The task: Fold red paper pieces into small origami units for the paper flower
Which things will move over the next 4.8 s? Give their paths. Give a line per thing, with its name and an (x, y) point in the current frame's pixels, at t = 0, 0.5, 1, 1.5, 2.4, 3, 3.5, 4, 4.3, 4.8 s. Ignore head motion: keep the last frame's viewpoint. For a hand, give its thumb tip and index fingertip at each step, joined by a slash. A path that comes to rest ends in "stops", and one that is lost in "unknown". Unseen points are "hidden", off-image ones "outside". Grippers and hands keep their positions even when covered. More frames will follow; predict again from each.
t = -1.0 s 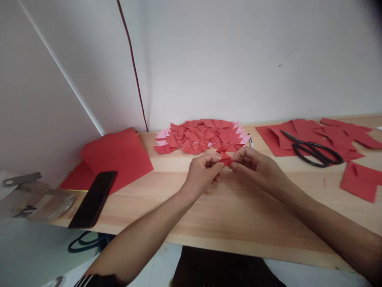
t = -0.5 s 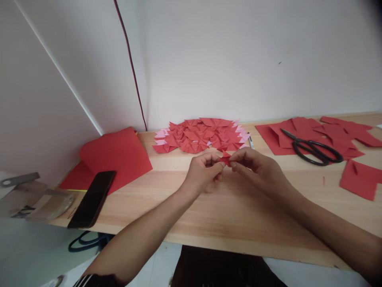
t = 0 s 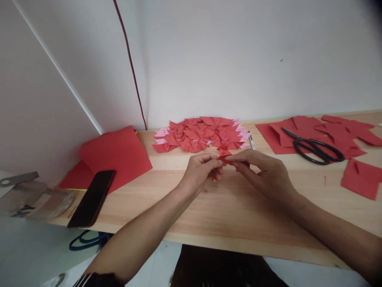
right hand: (236, 164)/(229, 161) (238, 165)/(229, 163) (233, 166)/(226, 162) (234, 167)/(224, 164) (234, 159)/(231, 167) (229, 165)/(236, 171) (231, 167)/(233, 171) (230, 170)/(234, 179) (230, 166)/(234, 178) (233, 168)/(236, 178)

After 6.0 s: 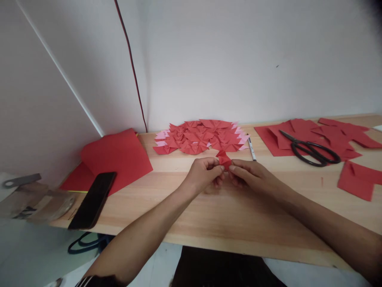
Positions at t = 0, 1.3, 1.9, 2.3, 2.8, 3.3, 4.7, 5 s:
left hand: (225, 169)/(222, 173) (225, 171)/(224, 172) (214, 169)/(217, 172) (219, 165)/(220, 162) (226, 166)/(219, 165) (213, 156)/(210, 159) (208, 154)/(201, 155) (210, 159)/(205, 158)
right hand: (231, 169)/(235, 180) (229, 174)/(230, 184) (231, 164)/(224, 160) (230, 163)/(234, 167) (234, 157)/(235, 160) stops

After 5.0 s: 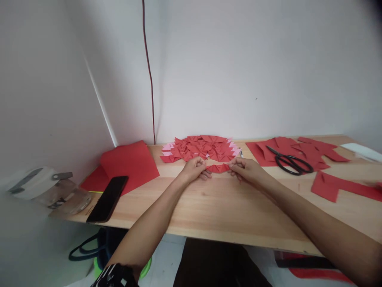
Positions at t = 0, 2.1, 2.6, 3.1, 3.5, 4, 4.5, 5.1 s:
white pen with black ends: (241, 152) (241, 152) (244, 142) (239, 154) (235, 162) stops
left hand: (209, 166)/(205, 165) (209, 170)/(217, 170) stops
right hand: (228, 166)/(230, 168) (257, 168)/(248, 167) (245, 151)/(246, 152) unknown

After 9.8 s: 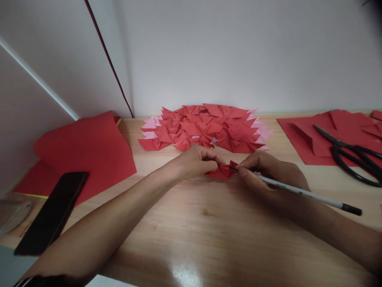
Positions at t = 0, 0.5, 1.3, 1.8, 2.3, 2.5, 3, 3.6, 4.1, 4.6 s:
white pen with black ends: (296, 190) (296, 190) (296, 190) (295, 190) (295, 190) (296, 190) (295, 190) (295, 190) (305, 193) (277, 185)
right hand: (242, 172)/(244, 176) (241, 172)/(244, 177) (241, 172)/(244, 177) (241, 171)/(243, 177) (241, 172)/(243, 176) (242, 172)/(244, 177) (241, 171)/(243, 176) (241, 172)/(244, 176) (246, 167)/(246, 170) (242, 161)/(244, 157)

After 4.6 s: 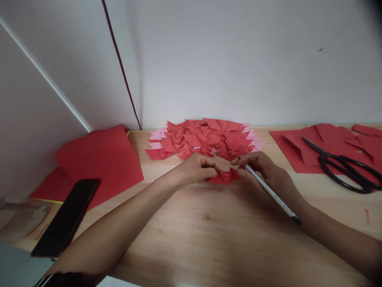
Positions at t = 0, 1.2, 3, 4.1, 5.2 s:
small folded red origami unit: (225, 176) (178, 140) hidden hidden hidden
white pen with black ends: (270, 191) (314, 210) (360, 191) stops
flat red paper square: hidden hidden hidden (330, 142) (266, 175)
left hand: (216, 175)/(226, 176) (187, 133)/(190, 129) (213, 176)/(224, 176) (210, 177)/(220, 177) (222, 175)/(224, 167)
right hand: (238, 169)/(241, 165) (249, 162)/(250, 165) (291, 159)/(303, 161) (312, 162)/(320, 164) unknown

